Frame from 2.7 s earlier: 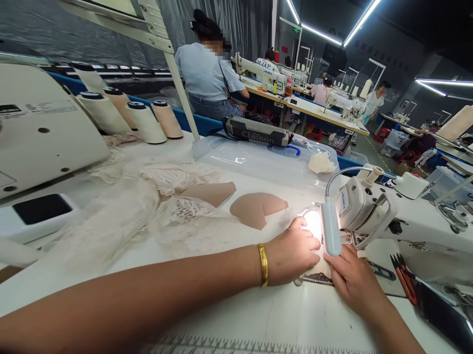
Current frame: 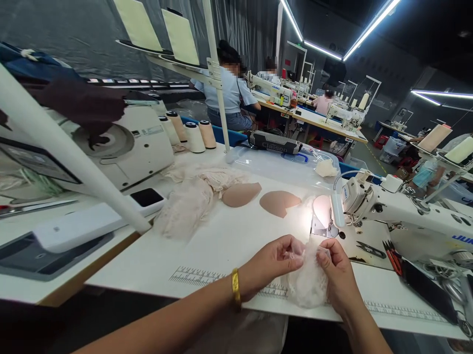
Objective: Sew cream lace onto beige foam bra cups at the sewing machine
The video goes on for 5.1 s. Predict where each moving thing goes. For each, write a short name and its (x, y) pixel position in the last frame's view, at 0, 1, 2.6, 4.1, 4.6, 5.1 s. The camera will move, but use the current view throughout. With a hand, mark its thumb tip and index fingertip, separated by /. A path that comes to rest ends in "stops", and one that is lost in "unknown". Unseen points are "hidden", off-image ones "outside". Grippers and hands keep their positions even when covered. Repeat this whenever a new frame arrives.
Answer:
beige foam bra cup: (276, 204) (281, 203) hidden (318, 243) (318, 242) (319, 235)
cream lace piece: (308, 275) (292, 267) (306, 237) (304, 223) stops
left hand: (306, 263)/(296, 262) (279, 201)/(278, 204) (311, 238)/(307, 244) unknown
right hand: (318, 252)/(320, 252) (315, 244)/(318, 235) (332, 243)/(322, 248) (335, 243)/(326, 242) (335, 241)/(326, 239) (324, 237)/(327, 234)

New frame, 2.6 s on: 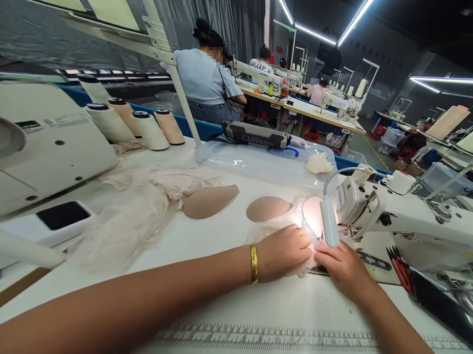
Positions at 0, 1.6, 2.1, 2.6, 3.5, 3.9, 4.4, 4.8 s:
beige foam bra cup: hidden (312, 257) (312, 255) (311, 253) (285, 294) (292, 291) (296, 292) (318, 314)
cream lace piece: (296, 251) (295, 232) (297, 232) (294, 236) (292, 290) (297, 287) (302, 287) (303, 346)
right hand: (329, 257)/(316, 263) (332, 255)/(321, 254) (332, 252)/(321, 249) (318, 252)/(322, 247) (305, 292)/(322, 249) (305, 287)/(323, 248) (302, 289)/(325, 248) (326, 277)/(316, 280)

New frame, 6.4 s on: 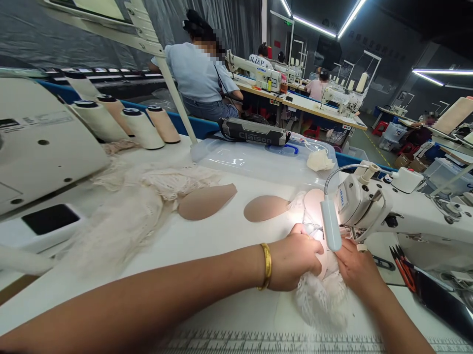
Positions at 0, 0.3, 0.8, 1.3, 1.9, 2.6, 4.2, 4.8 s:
beige foam bra cup: (327, 264) (325, 257) (323, 251) (321, 242) (321, 242) (321, 246) (322, 252) (323, 255)
cream lace piece: (321, 293) (321, 284) (318, 278) (320, 261) (320, 262) (317, 241) stops
left hand: (293, 273)/(312, 285) (295, 260)/(304, 271) (289, 257)/(298, 263) (296, 249)/(310, 253) (293, 247)/(308, 252) (298, 290)/(307, 256) (301, 239)/(313, 246) (299, 241)/(310, 249)
right hand: (343, 252)/(327, 247) (343, 252)/(327, 247) (340, 259)/(332, 268) (348, 246)/(339, 240) (349, 247)/(338, 242) (344, 251)/(340, 256) (340, 249)/(331, 239) (344, 244)/(341, 241)

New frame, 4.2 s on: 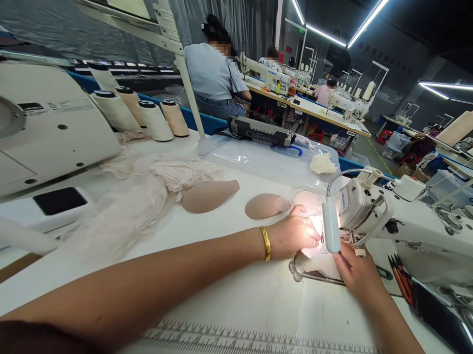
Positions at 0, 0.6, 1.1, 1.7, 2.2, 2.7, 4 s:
beige foam bra cup: (319, 256) (320, 259) (321, 260) (321, 254) (318, 244) (316, 216) (317, 208)
cream lace piece: (314, 246) (315, 247) (314, 247) (313, 235) (314, 230) (313, 216) (289, 217)
left hand: (299, 241)/(310, 249) (297, 243)/(308, 252) (298, 242)/(313, 250) (310, 258)/(304, 255) (310, 261)/(302, 261) (313, 226)/(313, 228) (313, 246)/(310, 246)
right hand: (337, 254)/(329, 243) (342, 249)/(339, 245) (343, 251)/(338, 248) (339, 256)/(334, 251) (330, 264)/(322, 263) (331, 256)/(325, 250) (332, 255)/(325, 250)

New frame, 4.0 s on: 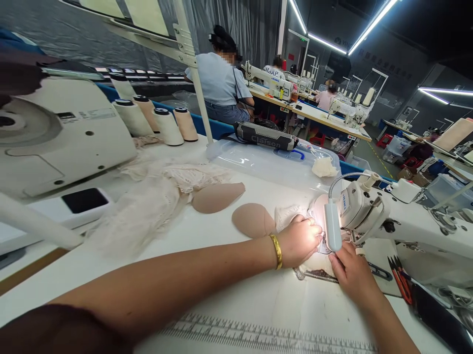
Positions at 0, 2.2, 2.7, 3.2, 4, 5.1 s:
black thread snips: (380, 271) (380, 271) (312, 302) (299, 286) (400, 300) (400, 300)
cream lace piece: hidden hidden (260, 292) (261, 301) (304, 282) (286, 303)
right hand: (333, 255)/(326, 251) (379, 277)/(371, 266) (311, 304)/(312, 294) (303, 297)/(303, 303) (319, 298)/(326, 263) (322, 270)/(324, 281)

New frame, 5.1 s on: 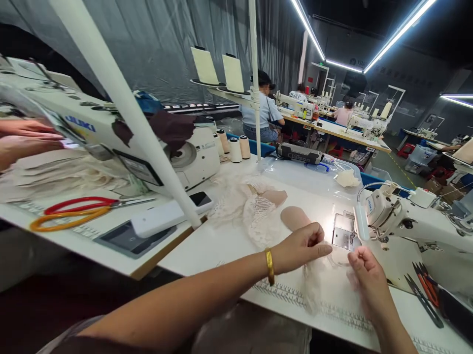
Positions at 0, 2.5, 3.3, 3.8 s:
cream lace piece: (325, 275) (323, 237) (319, 235) (320, 228)
left hand: (329, 242)/(315, 239) (332, 250)/(326, 255) (337, 253)/(333, 256) (340, 252)/(334, 251)
right hand: (351, 254)/(352, 266) (352, 258)/(343, 258) (355, 264)/(343, 261) (355, 256)/(345, 252)

